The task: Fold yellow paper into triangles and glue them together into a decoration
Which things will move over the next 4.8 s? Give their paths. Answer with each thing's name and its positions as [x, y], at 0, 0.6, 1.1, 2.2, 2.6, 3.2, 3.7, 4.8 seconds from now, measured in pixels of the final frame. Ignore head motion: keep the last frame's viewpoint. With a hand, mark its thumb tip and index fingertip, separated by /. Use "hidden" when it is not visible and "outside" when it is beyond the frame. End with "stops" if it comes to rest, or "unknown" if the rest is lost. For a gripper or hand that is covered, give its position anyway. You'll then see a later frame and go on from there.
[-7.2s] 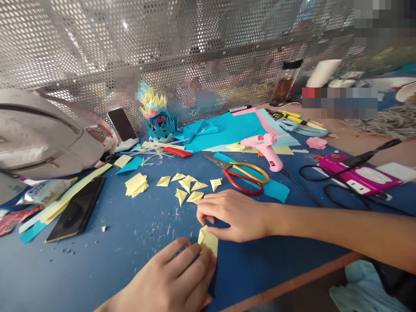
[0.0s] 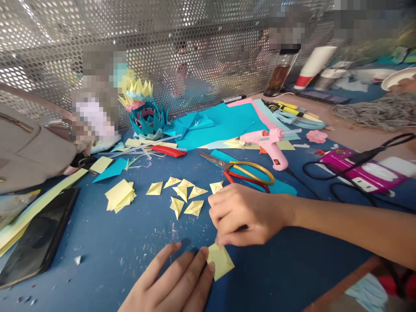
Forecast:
right hand: [218, 242]/[227, 242] [215, 258]/[217, 243] [221, 240]/[236, 252] [235, 270]/[228, 253] [226, 271]/[225, 254] [215, 252]/[218, 244] stops

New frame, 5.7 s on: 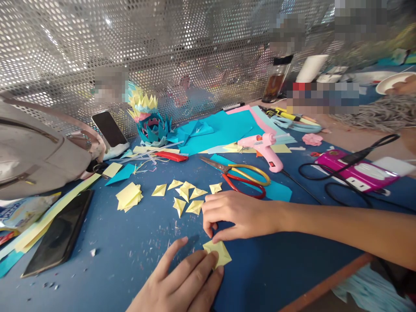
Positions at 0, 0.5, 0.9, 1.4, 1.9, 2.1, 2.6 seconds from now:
small yellow folded paper piece: [218, 253] [216, 253] [204, 255] [204, 258] [203, 259] stops
left hand: [215, 297]/[223, 271] [206, 288]/[216, 265] [188, 270]/[203, 255] [194, 246]/[193, 248] [185, 251]/[189, 257] [187, 244]/[192, 240] [189, 241]/[195, 246]
right hand: [210, 241]/[214, 238] [212, 243]/[217, 239] [211, 249]/[214, 245] [211, 253]/[214, 246] [212, 256]/[209, 250] [212, 258]/[206, 254] [213, 255]/[206, 253]

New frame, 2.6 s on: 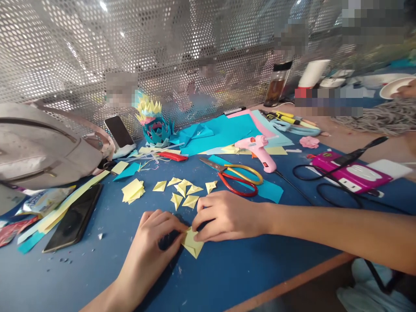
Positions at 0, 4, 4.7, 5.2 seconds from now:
left hand: [182, 229]/[188, 234] [178, 250]/[185, 233] [186, 229]/[182, 232] [180, 221]/[183, 229]
right hand: [203, 242]/[198, 241] [195, 235]/[197, 237] [198, 239]/[197, 236] [200, 239]/[198, 234]

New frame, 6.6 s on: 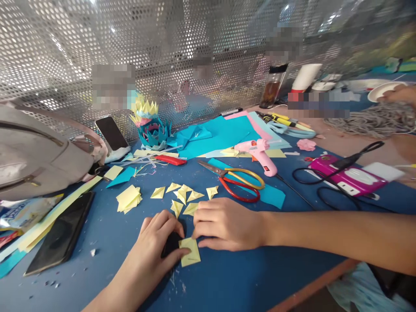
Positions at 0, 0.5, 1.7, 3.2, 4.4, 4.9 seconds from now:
small yellow folded paper piece: [190, 251] [188, 251] [185, 243] stops
left hand: [184, 242]/[182, 240] [183, 242]/[182, 240] [185, 240]/[178, 245] [173, 239]/[182, 243] [175, 240]/[184, 243] [176, 242]/[185, 243]
right hand: [197, 245]/[197, 238] [195, 251]/[196, 236] [188, 243]/[192, 239] [193, 231]/[189, 236] [191, 229]/[188, 235] [191, 231]/[192, 234]

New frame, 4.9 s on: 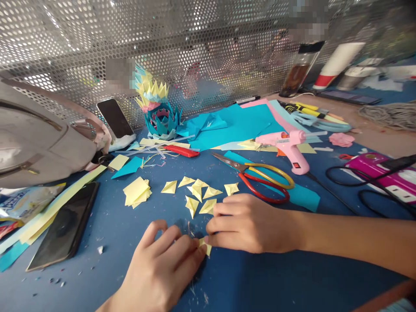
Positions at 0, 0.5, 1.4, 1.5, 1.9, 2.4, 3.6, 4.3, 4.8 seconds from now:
small yellow folded paper piece: [205, 247] [203, 246] [204, 246] [203, 248] [201, 235] [204, 235] [211, 253] stops
left hand: [198, 251]/[205, 249] [197, 267]/[207, 252] [189, 267]/[210, 256] [199, 250]/[206, 247] [189, 234]/[197, 232] [196, 236]/[196, 232] [194, 282]/[213, 264] [192, 285]/[213, 259] [191, 276]/[211, 254]
right hand: [213, 237]/[213, 239] [219, 261]/[214, 239] [227, 259]/[211, 237] [216, 254]/[214, 236] [206, 228]/[211, 231] [207, 234]/[211, 235] [213, 257]/[217, 253] [212, 240]/[216, 243] [215, 240]/[216, 242]

